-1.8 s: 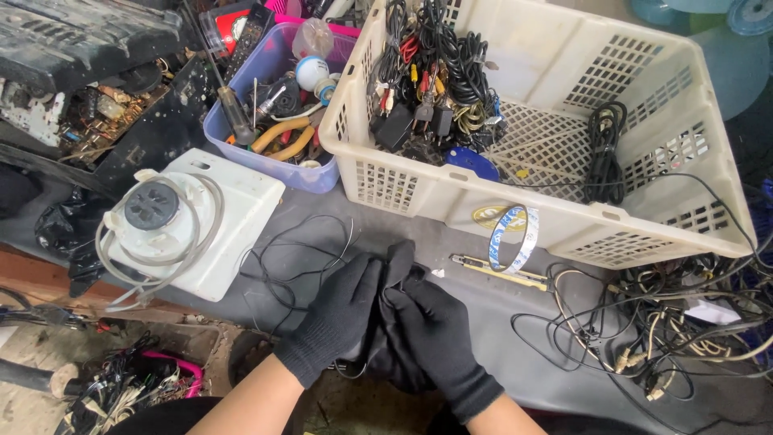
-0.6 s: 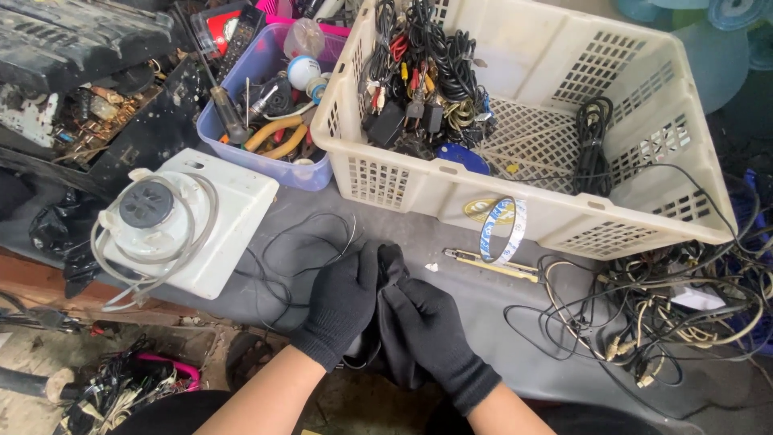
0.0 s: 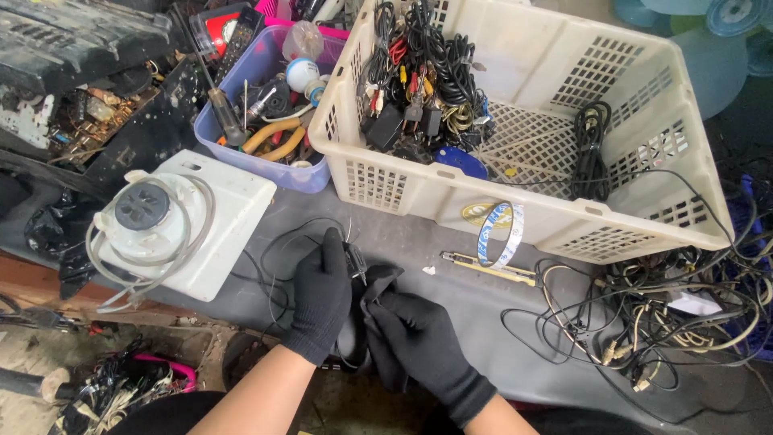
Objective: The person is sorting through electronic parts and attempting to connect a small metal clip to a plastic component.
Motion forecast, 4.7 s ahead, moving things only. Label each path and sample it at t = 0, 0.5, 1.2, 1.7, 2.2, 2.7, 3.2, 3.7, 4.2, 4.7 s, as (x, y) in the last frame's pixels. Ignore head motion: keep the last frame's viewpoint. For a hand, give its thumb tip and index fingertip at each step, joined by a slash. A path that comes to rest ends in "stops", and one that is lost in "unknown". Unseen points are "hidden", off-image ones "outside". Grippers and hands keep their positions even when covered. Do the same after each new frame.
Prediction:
black cloth: (380, 332) (401, 332) (375, 354) (384, 340) (403, 328) (404, 333) (406, 339) (409, 338) (402, 335) (408, 341)
black plug-in charger with thin cord: (350, 259) (335, 253) (360, 283) (325, 242) (224, 210) (257, 232) (287, 252) (314, 271) stops
left hand: (335, 234)/(343, 278) (318, 223)/(336, 257) (390, 294)/(380, 286) (353, 240)/(339, 253) (257, 198)/(250, 212) (378, 266)/(378, 245) (383, 250)/(379, 262) (278, 195)/(274, 195) (381, 275)/(379, 268) (281, 205)/(279, 191)
right hand: (377, 310)/(380, 330) (419, 271)/(395, 262) (384, 296)/(380, 312) (388, 284)/(389, 302) (420, 271)/(413, 278) (423, 268)/(412, 276) (402, 270)/(401, 273) (416, 263)/(413, 267) (400, 271)/(404, 272) (410, 260)/(411, 258)

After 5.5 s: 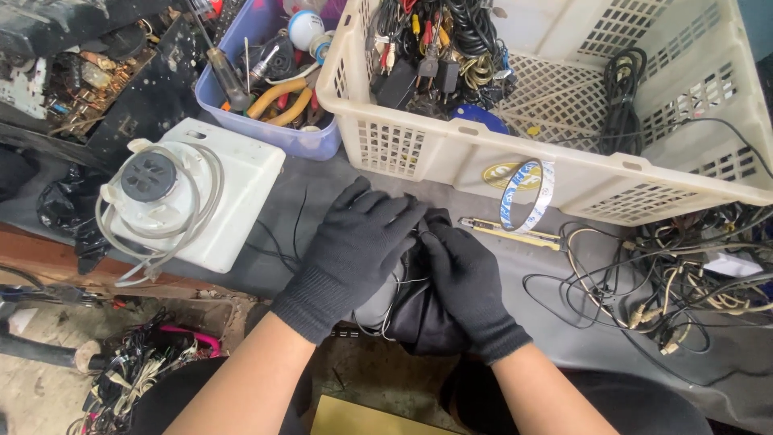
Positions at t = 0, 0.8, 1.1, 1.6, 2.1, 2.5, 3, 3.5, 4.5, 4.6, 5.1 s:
black plug-in charger with thin cord: hidden (333, 243) (331, 240) (332, 241) (332, 242) (326, 244) (336, 241) (328, 249) (348, 274) (339, 259) (334, 243)
left hand: (409, 238)/(425, 209) (334, 179)/(326, 188) (287, 159)/(284, 150) (417, 250)/(425, 217) (328, 182)/(327, 179) (325, 180)/(325, 175) (334, 213)/(363, 175) (278, 163)/(287, 135) (322, 75)/(352, 58) (361, 140)/(389, 128) (355, 217)/(359, 218)
right hand: (426, 235)/(424, 235) (426, 232)/(425, 234) (432, 227)/(431, 226) (425, 231)/(427, 230) (429, 228)/(433, 231) (447, 223)/(446, 220) (445, 223)/(444, 217) (388, 267)/(384, 253) (433, 237)/(431, 253) (433, 239)/(431, 254) (428, 237)/(432, 247)

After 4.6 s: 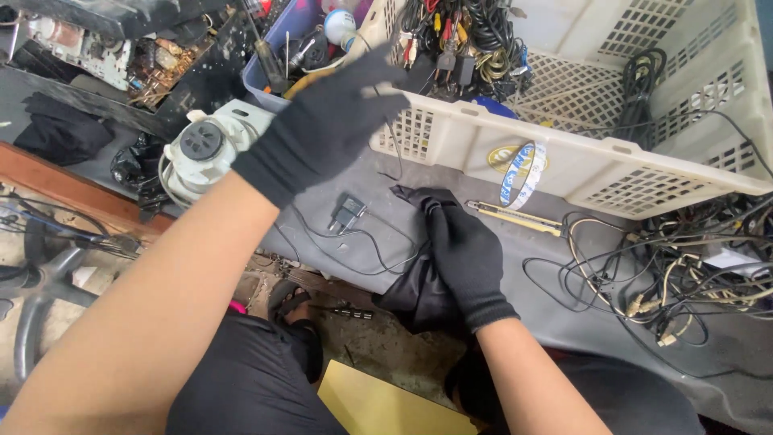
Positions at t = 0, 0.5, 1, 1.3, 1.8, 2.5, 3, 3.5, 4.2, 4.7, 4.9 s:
black cloth: (417, 278) (419, 283) (417, 280) (415, 280) (419, 283) (423, 287) (428, 288) (445, 311) (511, 374) (551, 382) outside
short loose black cable: (287, 242) (287, 242) (287, 242) (287, 242) (287, 242) (287, 242) (287, 242) (365, 230) (524, 253) hidden hidden
left hand: (372, 110)/(396, 102) (368, 188)/(372, 190) (374, 276)/(371, 266) (338, 193)/(341, 184) (358, 231)/(365, 191) (383, 232)/(363, 225) (356, 207)/(347, 201) (394, 94)/(370, 123) outside outside outside
right hand: (435, 210)/(435, 227) (432, 210)/(436, 221) (429, 210)/(434, 218) (424, 219)/(431, 219) (424, 218)/(431, 213) (437, 216)/(439, 206) (459, 217)/(455, 229) (460, 230)/(452, 248) (489, 276)/(474, 287) (591, 318)/(500, 326) (718, 424)/(629, 396)

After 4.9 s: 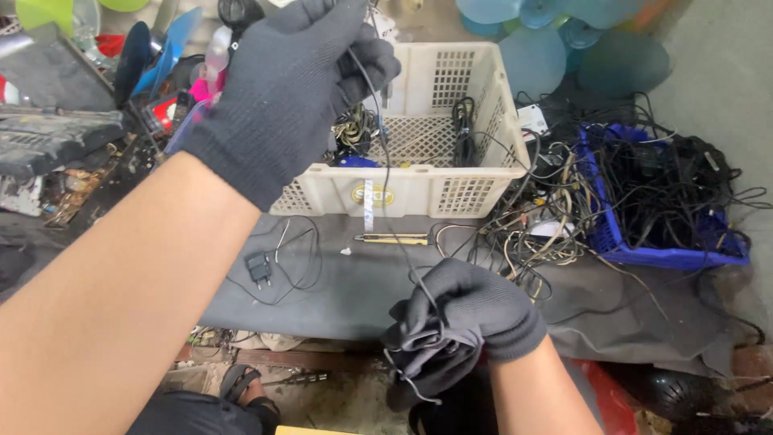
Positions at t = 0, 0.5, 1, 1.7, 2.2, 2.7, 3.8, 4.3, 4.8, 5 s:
black cloth: (432, 356) (509, 276) (536, 247) (529, 244) (481, 224) (340, 261) (275, 211) (253, 244) (285, 301) (317, 244)
short loose black cable: (386, 193) (571, 186) (566, 103) (701, 114) hidden hidden hidden hidden hidden hidden
left hand: outside/(365, 27) (595, 194)/(584, 191) (606, 130)/(598, 134) (710, 102)/(690, 95) (494, 150)/(490, 131) (330, 231)/(328, 245) (238, 111)/(249, 118) (236, 169)/(246, 190) (334, 215)/(349, 213) (381, 296)/(382, 304)
right hand: (442, 316)/(412, 324) (575, 183)/(540, 155) (589, 182)/(571, 167) (556, 180)/(563, 207) (507, 162)/(460, 141) (365, 199)/(356, 167) (352, 219)/(335, 217) (303, 252)/(285, 241) (275, 295)/(270, 295) (282, 292)/(278, 292)

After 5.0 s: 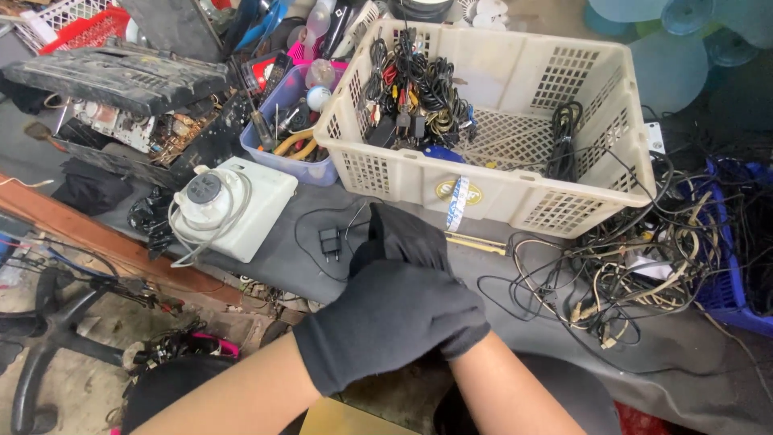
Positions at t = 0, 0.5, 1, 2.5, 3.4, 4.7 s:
black cloth: (405, 242) (401, 274) (430, 287) (402, 294) (400, 297) (393, 290)
black plug-in charger with thin cord: (330, 242) (330, 242) (330, 242) (348, 258) (299, 211) (313, 223)
left hand: (473, 316)/(469, 322) (450, 380)/(456, 374) (357, 277)/(374, 260) (348, 262)/(359, 252) (297, 199)/(313, 204) (350, 227)/(345, 213)
right hand: (357, 282)/(353, 281) (397, 261)/(394, 261) (408, 266)/(405, 266) (413, 252)/(410, 252) (415, 255)/(413, 255) (409, 262)/(407, 264)

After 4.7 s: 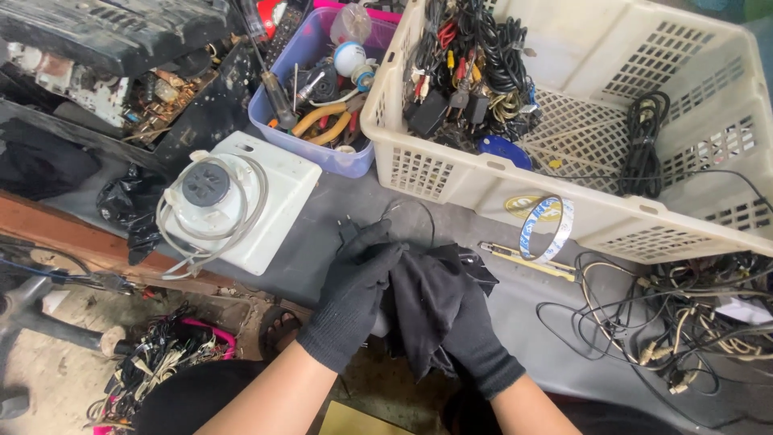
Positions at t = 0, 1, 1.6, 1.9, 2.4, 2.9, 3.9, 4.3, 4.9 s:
black cloth: (425, 300) (440, 304) (427, 304) (425, 306) (431, 303) (425, 305) (430, 305) (424, 306) (434, 307)
black plug-in charger with thin cord: (349, 232) (320, 222) (319, 226) (316, 224) (313, 222) (316, 221) (308, 223) (312, 224) (314, 228)
left hand: (402, 245)/(390, 220) (424, 267)/(434, 258) (398, 248)/(421, 254) (338, 210)/(360, 212) (418, 251)/(425, 254) (306, 202)/(327, 196) (409, 256)/(426, 257) (394, 225)/(403, 230) (418, 246)/(420, 254)
right hand: (446, 270)/(443, 270) (443, 270)/(440, 271) (450, 272)/(446, 273) (445, 272)/(442, 272) (449, 272)/(445, 273) (445, 270)/(441, 272) (442, 267)/(439, 269) (439, 271)/(436, 273) (432, 284)/(426, 287)

